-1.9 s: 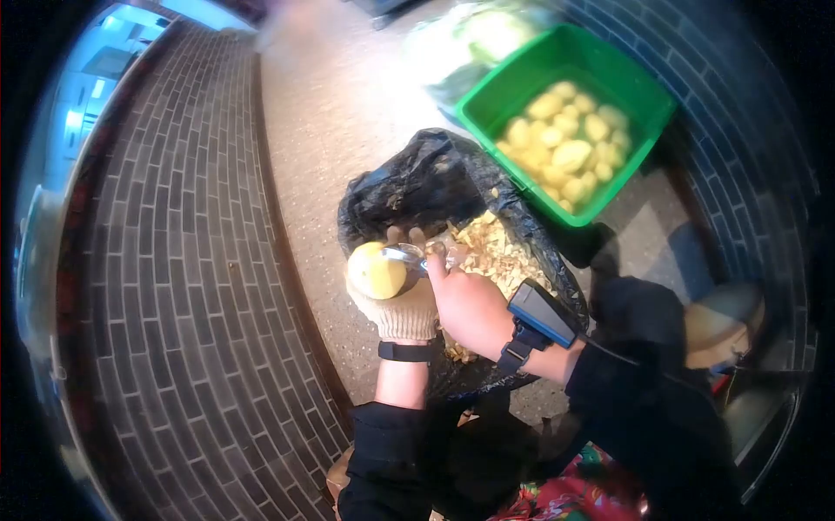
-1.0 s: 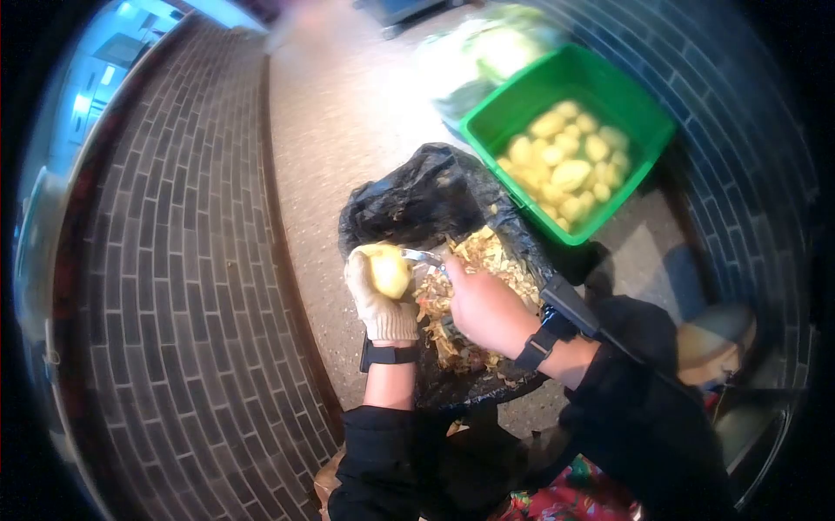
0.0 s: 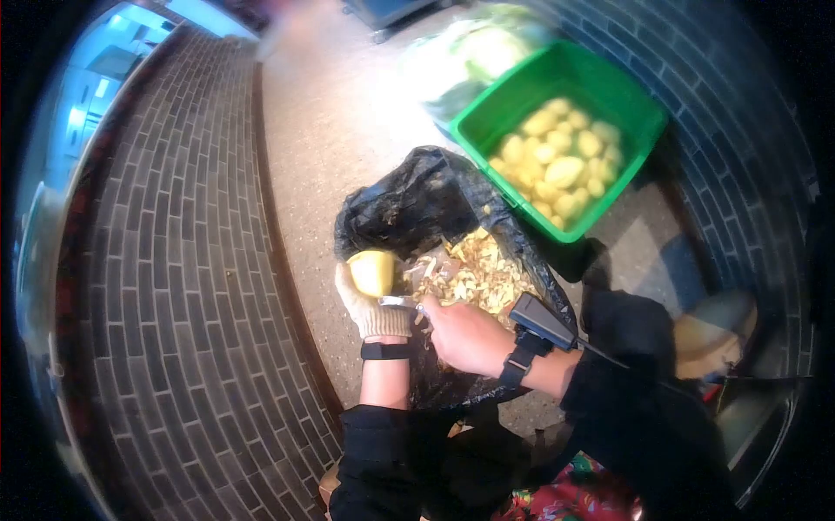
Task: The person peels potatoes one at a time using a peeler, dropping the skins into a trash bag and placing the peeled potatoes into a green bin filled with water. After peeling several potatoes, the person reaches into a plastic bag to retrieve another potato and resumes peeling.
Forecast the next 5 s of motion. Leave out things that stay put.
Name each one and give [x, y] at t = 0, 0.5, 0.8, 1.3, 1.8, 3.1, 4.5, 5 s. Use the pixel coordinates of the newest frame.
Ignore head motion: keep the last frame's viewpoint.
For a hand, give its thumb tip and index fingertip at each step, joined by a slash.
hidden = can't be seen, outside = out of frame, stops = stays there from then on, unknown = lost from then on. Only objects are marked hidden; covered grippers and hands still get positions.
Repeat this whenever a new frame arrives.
peeled yellow potato: [372, 272] [380, 279] [367, 278] [367, 282] [369, 279] [273, 310] [427, 334] [410, 343]
metal vegetable peeler: [416, 305] [426, 275] [411, 309] [412, 279] [451, 291] [444, 285] [479, 300] [460, 305]
left hand: [336, 265]/[365, 257] [346, 271]/[382, 260] [325, 275]/[362, 257] [330, 276]/[371, 259] [330, 270]/[363, 261] [303, 318]/[267, 292] [442, 352]/[413, 306] [430, 362]/[394, 320]
right hand: [436, 327]/[435, 307] [445, 304]/[446, 282] [431, 338]/[428, 318] [436, 305]/[433, 277] [454, 305]/[459, 287] [439, 295]/[445, 292] [477, 305]/[489, 303] [447, 299]/[471, 311]

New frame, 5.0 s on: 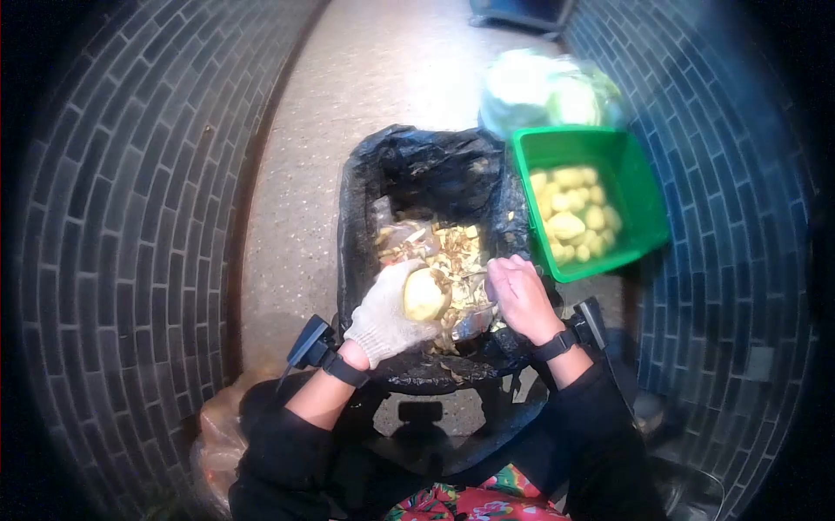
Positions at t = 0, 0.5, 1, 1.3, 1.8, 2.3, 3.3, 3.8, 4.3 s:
peeled yellow potato: [425, 294] [461, 315] [454, 315] [457, 324] [449, 318] [452, 315] [459, 305] [454, 299] [451, 301]
metal vegetable peeler: [493, 280] [494, 306] [493, 294] [534, 273] [491, 297] [501, 294] [501, 291] [492, 288] [488, 284]
left hand: [437, 323]/[420, 264] [479, 341]/[462, 292] [469, 340]/[463, 294] [464, 339]/[467, 294] [449, 331]/[455, 286] [452, 328]/[464, 280] [465, 319]/[467, 270] [464, 316]/[455, 274] [468, 320]/[454, 275]
right hand: [489, 269]/[496, 291] [493, 290]/[500, 303] [492, 279]/[495, 294] [508, 264]/[508, 282] [489, 274]/[490, 291] [501, 274]/[498, 292] [505, 267]/[496, 288] [488, 265]/[488, 283] [483, 280]/[486, 283]

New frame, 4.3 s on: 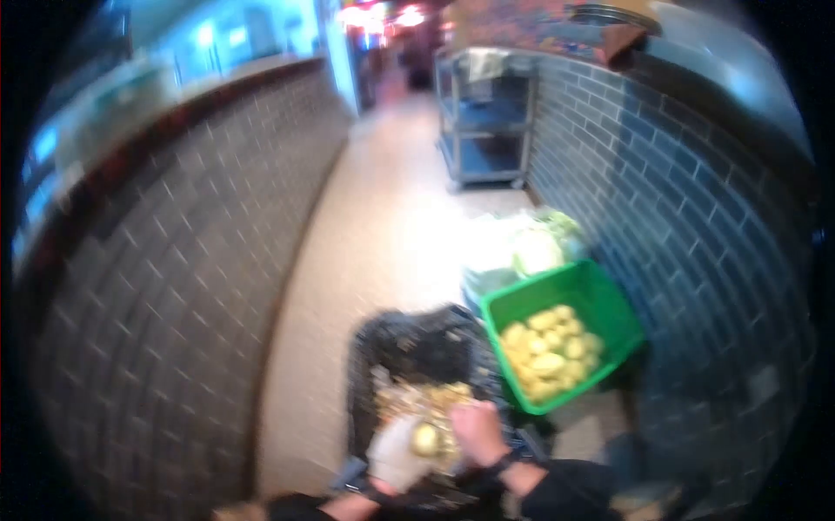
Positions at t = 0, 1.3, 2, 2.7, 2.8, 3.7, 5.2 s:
peeled yellow potato: [425, 439] [444, 431] [424, 417] [432, 422] [434, 424] [449, 408] [432, 402]
metal vegetable peeler: [458, 426] hidden [461, 411] [451, 410] [459, 406] [472, 404] [469, 387]
left hand: [441, 452]/[426, 420] [471, 440]/[469, 408] [443, 431]/[423, 393] [448, 436]/[433, 405] [448, 435]/[432, 404] [451, 410]/[447, 386] [446, 415]/[434, 381]
right hand: [453, 423]/[457, 425] [467, 413]/[472, 418] [460, 403]/[467, 416] [452, 396]/[459, 410] [460, 390]/[465, 405] [478, 383]/[474, 401] [472, 371]/[471, 389]

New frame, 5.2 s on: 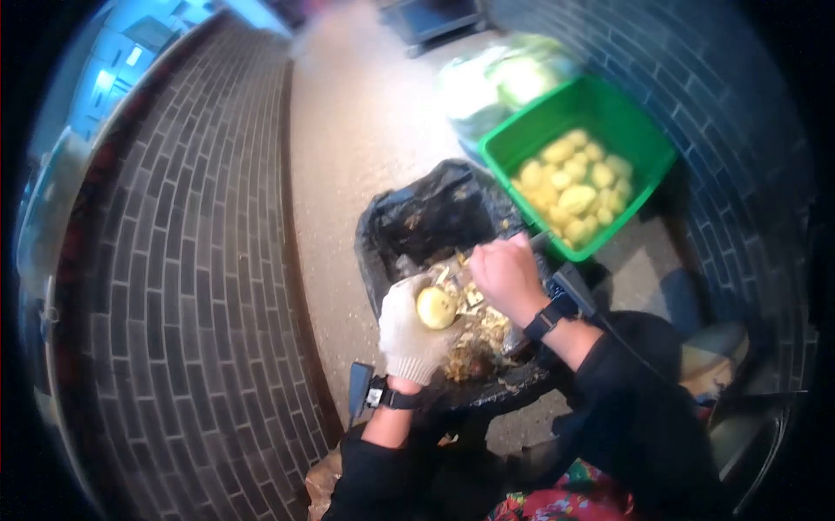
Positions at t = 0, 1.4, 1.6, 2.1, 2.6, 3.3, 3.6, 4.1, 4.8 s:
peeled yellow potato: [436, 306] [447, 303] [453, 312] [451, 317] [457, 329] [449, 300] [460, 304] [452, 305] [462, 318]
metal vegetable peeler: [478, 271] [473, 284] [501, 260] [473, 292] [497, 262] [477, 291] [499, 263] [501, 261] [511, 252]
left hand: [460, 317]/[428, 279] [465, 315]/[437, 280] [474, 322]/[447, 285] [473, 334]/[453, 294] [479, 356]/[472, 314] [466, 309]/[440, 277] [476, 306]/[449, 275] [469, 305]/[438, 268] [480, 321]/[452, 292]
right hand: [473, 248]/[483, 271] [470, 263]/[477, 285] [484, 249]/[497, 267] [460, 281]/[475, 291] [471, 269]/[484, 279] [468, 262]/[478, 285] [486, 240]/[496, 266] [483, 241]/[495, 265] [487, 249]/[500, 267]

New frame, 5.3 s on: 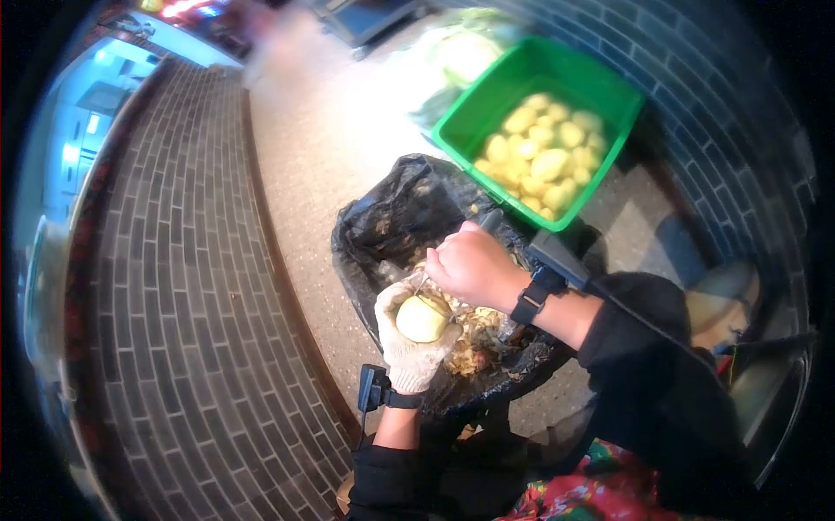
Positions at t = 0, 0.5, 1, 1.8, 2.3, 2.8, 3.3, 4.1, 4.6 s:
peeled yellow potato: [421, 319] [417, 312] [474, 225] hidden hidden hidden hidden hidden hidden
metal vegetable peeler: [450, 266] [484, 292] hidden hidden [543, 319] [500, 274] [617, 230] [716, 174] hidden
bin lined with a black trash bag: [444, 283] [444, 283] [444, 283] [444, 279] [417, 259] [386, 248] stops
left hand: [460, 327]/[406, 290] [405, 296]/[416, 289] [500, 236]/[469, 210] [572, 318]/[550, 296] [490, 335]/[484, 313] [314, 293]/[354, 265] [385, 246]/[395, 273] [378, 280]/[396, 280] [430, 302]/[416, 297]
right hand: [429, 256]/[451, 274] [468, 300]/[493, 300] [515, 370]/[533, 350] [554, 374]/[562, 344] [550, 346]/[559, 319] [509, 282]/[519, 281] [630, 240]/[616, 210] unknown

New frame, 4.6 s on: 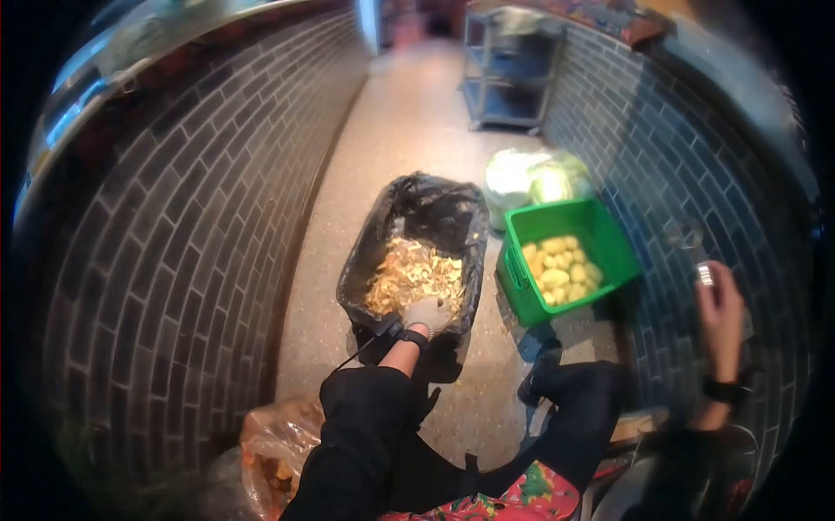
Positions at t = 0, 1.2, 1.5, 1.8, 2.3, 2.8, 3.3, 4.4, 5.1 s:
metal vegetable peeler: [701, 264] [595, 287] [570, 277] [556, 283] [544, 284] [536, 283] [534, 281] [532, 223] [421, 330]
clear and orange plastic bag of potatoes: [280, 456] [280, 456] [280, 456] [280, 456] [280, 456] [231, 424] [242, 405] stops
unpeeled brown potato: hidden hidden hidden hidden hidden hidden hidden [184, 352] [381, 203]
left hand: [453, 308]/[438, 302] [432, 289]/[421, 280] [364, 244]/[352, 239] [299, 312]/[282, 298] [248, 493]/[246, 492] [288, 438]/[269, 410] [274, 432]/[277, 423] [183, 336]/[179, 332] [371, 176]/[391, 189]
right hand: [704, 284]/[706, 267] [591, 296]/[600, 288] [562, 286]/[568, 281] [549, 293]/[556, 284] [535, 289]/[543, 281] [528, 291]/[535, 280] [528, 292]/[537, 279] [529, 240]/[535, 229] [429, 336]/[433, 334]

